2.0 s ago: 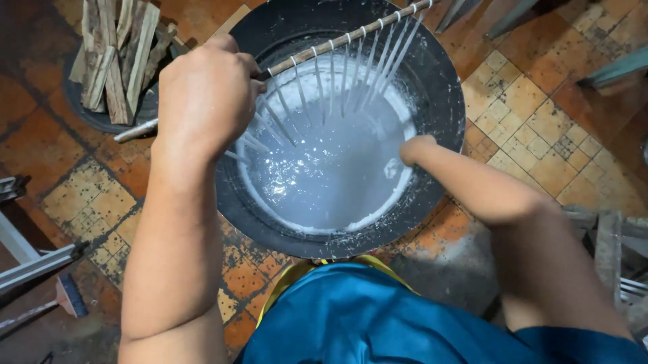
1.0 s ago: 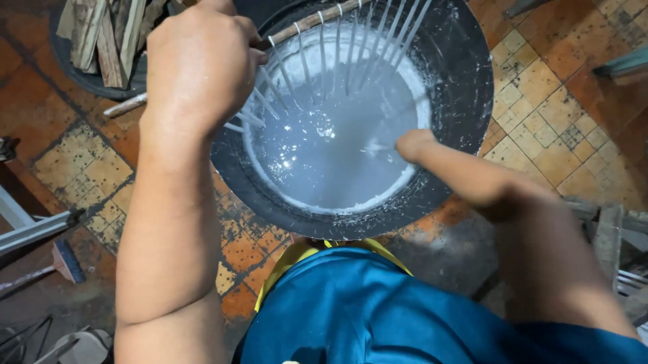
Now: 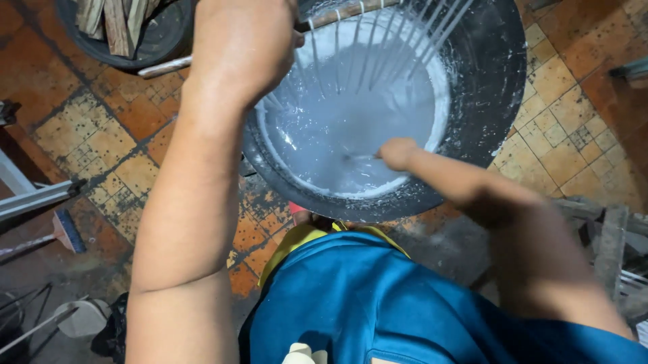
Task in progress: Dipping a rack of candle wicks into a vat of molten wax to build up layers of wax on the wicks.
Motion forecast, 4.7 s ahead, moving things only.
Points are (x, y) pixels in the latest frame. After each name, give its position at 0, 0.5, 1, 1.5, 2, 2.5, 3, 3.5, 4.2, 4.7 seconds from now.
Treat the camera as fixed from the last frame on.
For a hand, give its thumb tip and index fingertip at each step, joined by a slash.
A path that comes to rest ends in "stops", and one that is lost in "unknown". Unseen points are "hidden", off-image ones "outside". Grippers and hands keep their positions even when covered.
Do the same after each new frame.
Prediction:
wooden rod with hanging candle wicks: (329, 18) (333, 39) (386, 82) (359, 106) (354, 95) (371, 32) outside outside (425, 27) (456, 38)
wax-coated slotted spoon: (362, 157) (336, 144) (441, 185) (433, 194) (431, 179) (611, 79) outside outside outside outside
left hand: (278, 33)/(272, 29) (282, 24)/(277, 24) (345, 96)/(331, 95) (340, 116)/(335, 116) (337, 104)/(334, 104) (339, 51)/(332, 42) outside (356, 47)/outside (265, 46)/(260, 39) (336, 75)/(331, 13)
right hand: (384, 158)/(387, 162) (369, 164)/(365, 159) (479, 237)/(475, 216) (465, 242)/(458, 222) (468, 231)/(465, 199) (542, 190)/(568, 151) outside outside outside outside

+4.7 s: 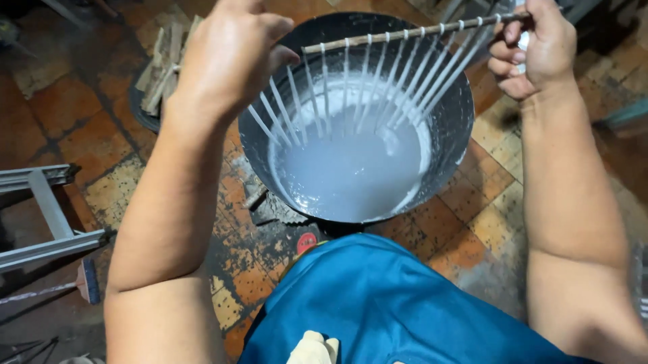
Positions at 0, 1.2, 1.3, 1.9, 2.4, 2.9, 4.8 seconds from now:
wooden rod with hanging candle wicks: (370, 39) (357, 129) (354, 125) (344, 119) (349, 37) (340, 1) hidden
wax-coated slotted spoon: (522, 42) (507, 111) (515, 115) (514, 117) (507, 106) (440, 121) (356, 137)
left hand: (295, 61)/(288, 24) (334, 137)/(329, 134) (333, 133)/(329, 132) (328, 128)/(324, 129) (317, 46)/(309, 49) outside unknown
right hand: outside/(515, 32) (454, 156)/(473, 143) (455, 159)/(477, 146) (456, 158)/(479, 144) (456, 156)/(472, 142) (461, 144)/(453, 136) (379, 146)/(377, 145)

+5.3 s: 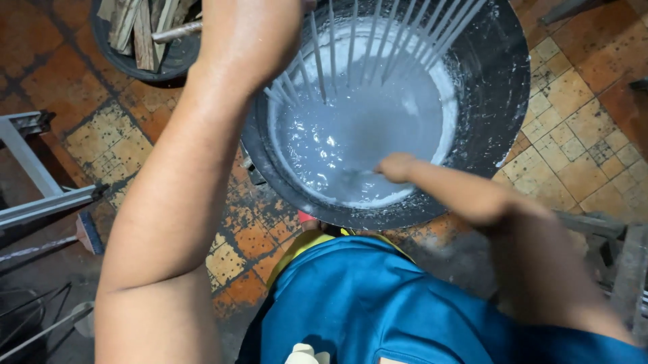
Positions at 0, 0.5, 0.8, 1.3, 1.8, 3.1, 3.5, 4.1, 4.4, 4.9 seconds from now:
wooden rod with hanging candle wicks: hidden (352, 41) (379, 73) (360, 116) (357, 106) hidden hidden outside (372, 63) (364, 116)
wax-coated slotted spoon: (364, 172) (350, 146) (422, 190) (422, 199) (428, 192) (477, 166) (479, 166) (507, 173) (526, 182) (523, 176)
right hand: (383, 176)/(382, 177) (376, 169)/(373, 165) (457, 224)/(446, 208) (455, 241)/(442, 222) (461, 237)/(449, 217) (468, 230)/(456, 206) (467, 232)/(457, 205) (489, 241)/(482, 218) (505, 254)/(496, 229) (510, 250)/(500, 226)

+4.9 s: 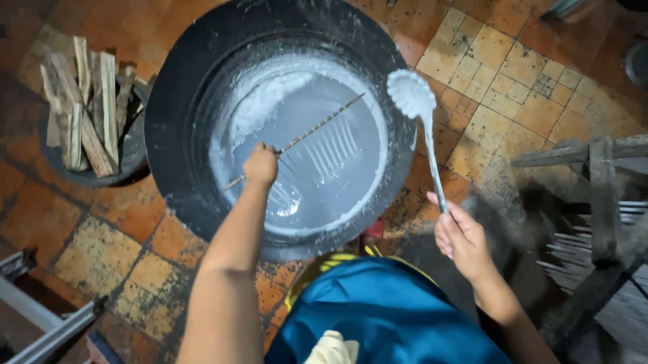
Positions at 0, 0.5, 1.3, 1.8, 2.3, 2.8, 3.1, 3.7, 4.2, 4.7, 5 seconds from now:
wooden rod with hanging candle wicks: (296, 142) (291, 135) outside (112, 32) (131, 17) (185, 64) (225, 57) (260, 55) (213, 54) (204, 84) (211, 82)
wax-coated slotted spoon: (428, 144) (425, 136) (401, 122) (411, 110) outside outside outside outside outside outside outside
left hand: (279, 155)/(273, 155) (272, 147)/(274, 147) outside/(8, 2) outside (43, 68)/(44, 63) (106, 119)/(90, 93) (219, 70)/(211, 55) (251, 70)/(245, 62) unknown
right hand: (445, 215)/(431, 196) (438, 211)/(429, 187) (418, 188)/(405, 169) (429, 159)/(423, 126) outside outside outside outside outside outside outside

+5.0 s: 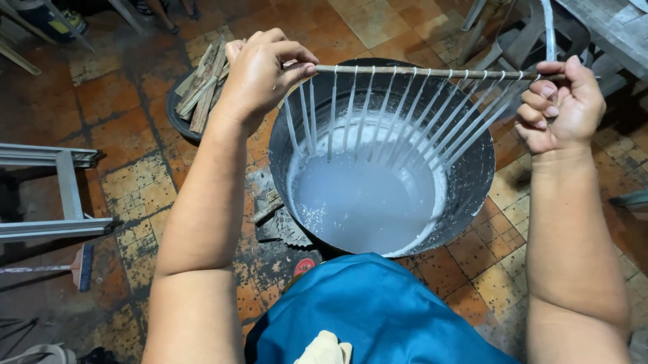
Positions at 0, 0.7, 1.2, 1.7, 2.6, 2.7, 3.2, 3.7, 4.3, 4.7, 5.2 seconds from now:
wooden rod with hanging candle wicks: (400, 71) (401, 103) (372, 91) (359, 72) (350, 82) (356, 85) (366, 88) (390, 149) (373, 170) (379, 158) (396, 100)
wax-coated slotted spoon: (550, 38) (525, 83) (477, 140) (426, 212) (402, 213) (387, 207) (371, 197) (418, 216) (407, 217) (415, 210) (433, 217)
left hand: (318, 71)/(317, 68) (351, 105)/(354, 96) (340, 95)/(341, 88) (330, 75)/(329, 68) (332, 85)/(330, 77) (333, 88)/(331, 81) (344, 88)/(343, 86) (356, 149)/(355, 148) (353, 169)/(354, 174) (358, 158)/(359, 164) (363, 101)/(365, 106)
right hand: (573, 60)/(545, 71) (547, 87)/(519, 91) (503, 158)/(489, 153) (434, 203)/(432, 203) (421, 215)/(422, 222) (402, 212)/(402, 222) (400, 214)/(386, 210) (451, 251)/(442, 243) (436, 252)/(427, 241) (448, 250)/(438, 236) (464, 269)/(455, 245)

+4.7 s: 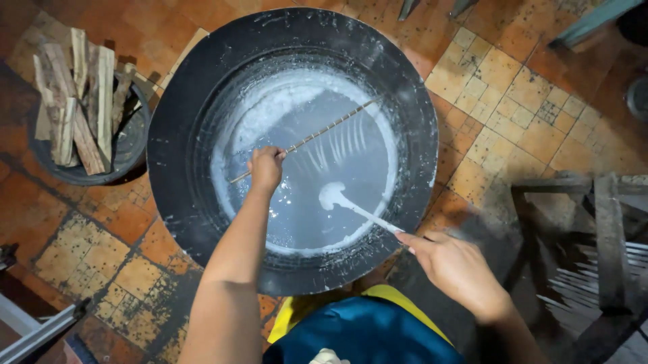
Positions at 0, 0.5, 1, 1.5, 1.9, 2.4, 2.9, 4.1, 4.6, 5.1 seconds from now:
wooden rod with hanging candle wicks: (306, 140) (285, 82) outside (164, 2) (164, 78) (254, 187) (199, 349) outside outside outside
wax-coated slotted spoon: (367, 214) (388, 223) (348, 271) (298, 300) outside outside outside outside outside outside
left hand: (282, 152)/(287, 156) (245, 104)/(252, 109) (160, 16)/(162, 11) (72, 5)/outside (92, 72)/(94, 68) (178, 162)/(186, 161) (142, 320)/(143, 315) outside outside outside
right hand: (417, 252)/(401, 234) (440, 271)/(423, 244) (381, 325)/(384, 299) outside/(326, 346) outside outside outside outside outside outside

